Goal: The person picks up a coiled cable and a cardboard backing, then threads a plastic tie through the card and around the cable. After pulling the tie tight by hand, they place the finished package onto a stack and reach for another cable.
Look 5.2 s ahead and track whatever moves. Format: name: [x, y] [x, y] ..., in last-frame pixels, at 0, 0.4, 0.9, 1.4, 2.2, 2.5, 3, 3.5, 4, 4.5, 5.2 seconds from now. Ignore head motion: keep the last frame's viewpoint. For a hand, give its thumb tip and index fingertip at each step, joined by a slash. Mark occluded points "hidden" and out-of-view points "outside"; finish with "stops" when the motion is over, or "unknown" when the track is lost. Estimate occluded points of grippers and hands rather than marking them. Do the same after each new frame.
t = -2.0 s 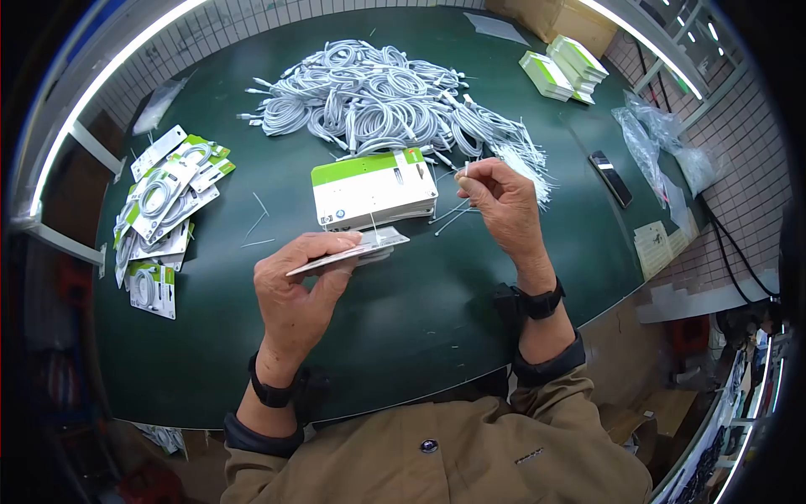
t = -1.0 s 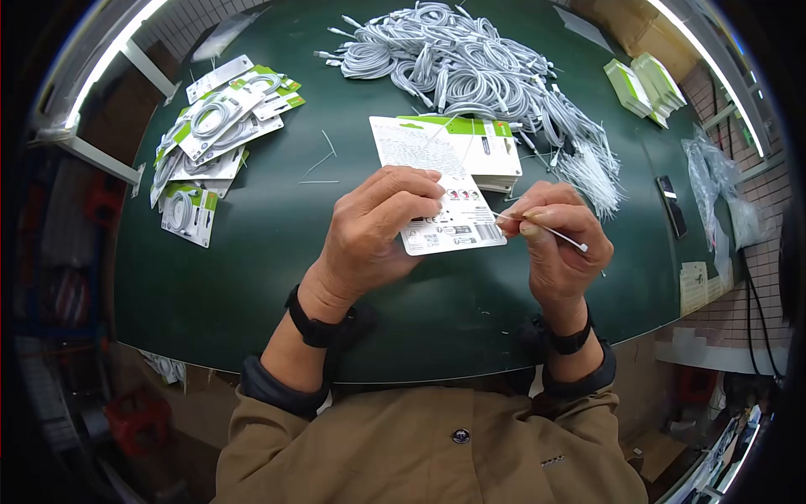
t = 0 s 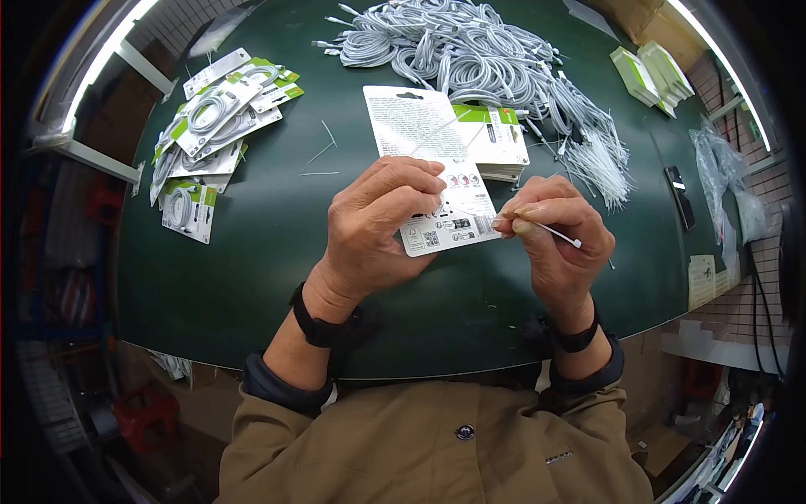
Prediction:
green and white backing card with coiled cable: [431, 171] [429, 171] [429, 172] [432, 177] [463, 231] [436, 211] [442, 224] [447, 221] [439, 202] [439, 204] [444, 209]
white plastic zip tie: [531, 223] [516, 228] [523, 219] [479, 227] [477, 204] [476, 195] [468, 196] [461, 198] [453, 200] [446, 202] [466, 232]
left hand: [456, 226]/[438, 205] [453, 221]/[434, 206] [451, 218]/[432, 206] [461, 223]/[447, 207] [447, 188]/[451, 181] [400, 156]/[413, 152] [416, 169]/[426, 166] [444, 184]/[441, 156] [427, 173]/[430, 148] [429, 178]/[427, 151] [435, 181]/[433, 157]
right hand: [504, 226]/[521, 209] [493, 230]/[507, 218] [499, 221]/[513, 209] [475, 226]/[471, 218] [507, 167]/[496, 166] [485, 194]/[481, 181] [449, 221]/[438, 210] [457, 198]/[470, 194] [453, 220]/[475, 215] [436, 250]/[467, 234] [449, 229]/[461, 219]

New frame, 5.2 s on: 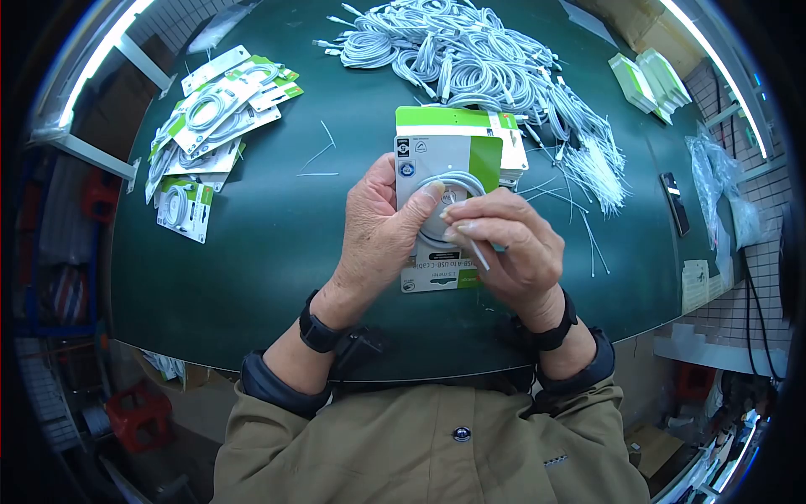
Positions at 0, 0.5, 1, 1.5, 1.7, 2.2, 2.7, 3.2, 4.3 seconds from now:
green and white backing card with coiled cable: [446, 213] [453, 224] [455, 222] [453, 216] [455, 217] [456, 218] [454, 224] [454, 224] [476, 246]
white plastic zip tie: [469, 237] [485, 186] [469, 203] [470, 211] [470, 211] [470, 212] [470, 213] [469, 207] [480, 223]
left hand: [438, 185]/[436, 161] [455, 204]/[454, 177] [452, 203]/[451, 171] [452, 201]/[445, 170] [453, 201]/[446, 169] [451, 201]/[447, 173] [456, 211]/[450, 178] [456, 213]/[452, 177] [473, 234]/[473, 196]
right hand: [451, 233]/[464, 224] [485, 185]/[493, 173] [480, 213]/[472, 197] [478, 206]/[482, 199] [478, 202]/[485, 194] [478, 201]/[480, 192] [477, 204]/[476, 194] [485, 199]/[478, 185] [492, 175]/[485, 183]

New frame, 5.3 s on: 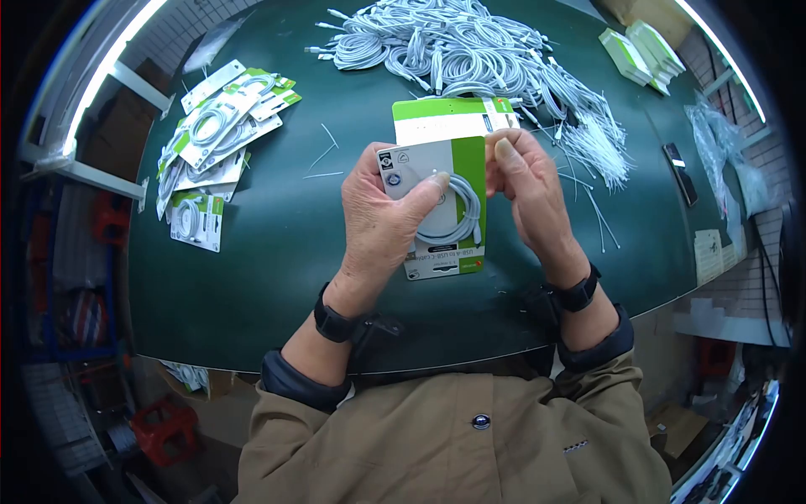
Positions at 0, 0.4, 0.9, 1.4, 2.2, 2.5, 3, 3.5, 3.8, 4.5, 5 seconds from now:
green and white backing card with coiled cable: [438, 209] [455, 193] [450, 192] [449, 191] [448, 190] [449, 188] [447, 182] [458, 188] [461, 191] [459, 191] [450, 197]
white plastic zip tie: [437, 176] [449, 150] [448, 151] [446, 148] [445, 153] [448, 153] [447, 141] [450, 146] [457, 145] [460, 144] hidden
left hand: [441, 177]/[424, 161] [448, 182]/[424, 145] [423, 187]/[414, 135] [426, 177]/[420, 132] [427, 180]/[416, 138] [427, 177]/[411, 130] [432, 171]/[426, 145] [437, 176]/[438, 174] [438, 172]/[440, 176] [415, 156]/[437, 169] [438, 185]/[440, 178]
right hand: [494, 148]/[480, 145] [474, 156]/[457, 155] [450, 186]/[454, 155] [481, 159]/[455, 167] [463, 177]/[483, 150] [470, 169]/[480, 150] [462, 168]/[466, 142] [476, 160]/[471, 160] [484, 156]/[463, 159] [488, 152]/[463, 157] [504, 149]/[482, 169]

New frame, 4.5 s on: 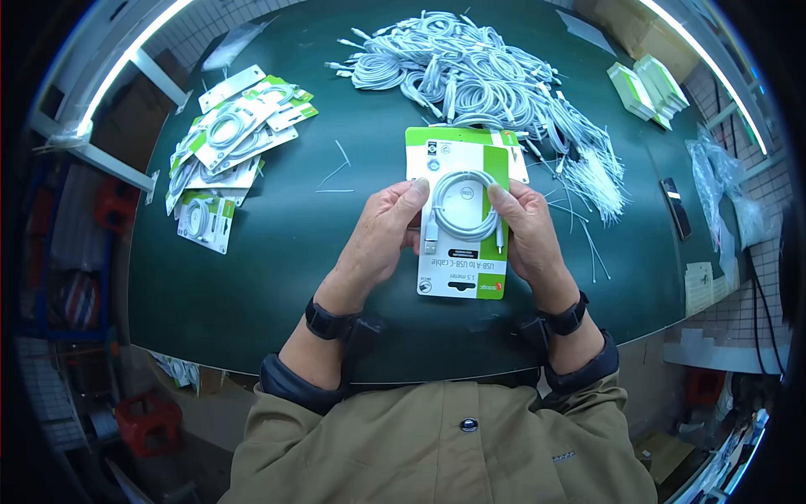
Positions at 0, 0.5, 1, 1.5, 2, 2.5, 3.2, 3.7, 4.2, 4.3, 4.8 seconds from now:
green and white backing card with coiled cable: [463, 219] [454, 224] [329, 132] [231, 129] stops
coiled white USB cable: hidden hidden hidden hidden [438, 90] [438, 86] [444, 93] [470, 138] [482, 172] [483, 175] [507, 154]
left hand: [426, 183]/[444, 197] [445, 212]/[446, 205] [302, 146]/[310, 139] [300, 135]/[310, 127] [450, 101]/[434, 108] [448, 80]/[438, 89] [436, 113]/[453, 102] [462, 162]/[473, 145] [472, 200]/[499, 182] [472, 201]/[504, 184] [453, 167]/[462, 162]
right hand: [493, 185]/[469, 187] [507, 182]/[486, 200] [489, 189]/[479, 201] [471, 203]/[465, 212] [470, 204]/[465, 212] [469, 206]/[465, 215] [463, 214]/[441, 202] [512, 191]/[482, 183] [517, 180]/[497, 173] [517, 183]/[499, 170] [546, 169]/[518, 152]

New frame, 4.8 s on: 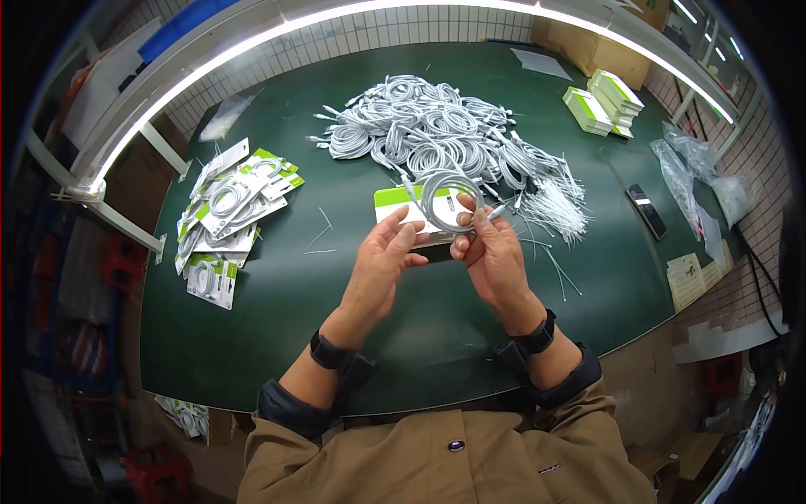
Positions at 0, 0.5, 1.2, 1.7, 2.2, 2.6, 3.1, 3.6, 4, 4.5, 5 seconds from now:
coiled white USB cable: [451, 202] [410, 241] [401, 267] [402, 268] [402, 271] [402, 275] [400, 276] [408, 282] stops
left hand: [404, 221]/[416, 215] [362, 222]/[387, 206] [392, 243]/[398, 242] [394, 240]/[400, 245] [393, 242]/[396, 249] [387, 235]/[407, 254] [391, 246]/[406, 253] [408, 257]/[415, 260] [410, 269]/[417, 262] [416, 276]/[420, 272] [406, 279]/[406, 262]
right hand: [485, 208]/[461, 198] [449, 228]/[423, 221] [421, 254]/[406, 242] [415, 265]/[410, 243] [419, 260]/[410, 270] [420, 256]/[408, 280] [422, 248]/[405, 269] [421, 266]/[423, 288] [422, 269]/[427, 291] [420, 280]/[430, 298] [418, 275]/[425, 295]

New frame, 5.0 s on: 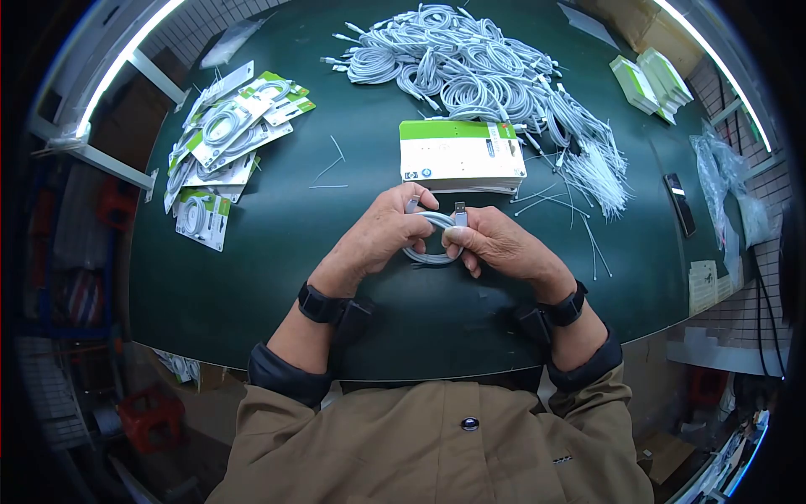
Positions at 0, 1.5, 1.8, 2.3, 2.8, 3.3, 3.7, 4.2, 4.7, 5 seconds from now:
coiled white USB cable: [432, 238] [466, 185] [460, 189] [454, 197] [466, 214] [464, 214] [464, 214] [468, 213] [469, 210] [474, 197]
left hand: [432, 230]/[433, 209] [477, 228]/[494, 187] [470, 224]/[477, 208] [459, 223]/[470, 213] [465, 236]/[475, 231] [462, 233]/[472, 227] [459, 230]/[470, 223] [461, 235]/[474, 227] [449, 244]/[470, 240] [447, 234]/[465, 230]
right hand: [448, 228]/[451, 252] [501, 182]/[484, 153] [495, 188]/[480, 157] [479, 222]/[474, 179] [472, 249]/[476, 217] [468, 243]/[469, 209] [464, 244]/[465, 217] [477, 245]/[475, 215] [483, 243]/[479, 220] [489, 234]/[491, 214]

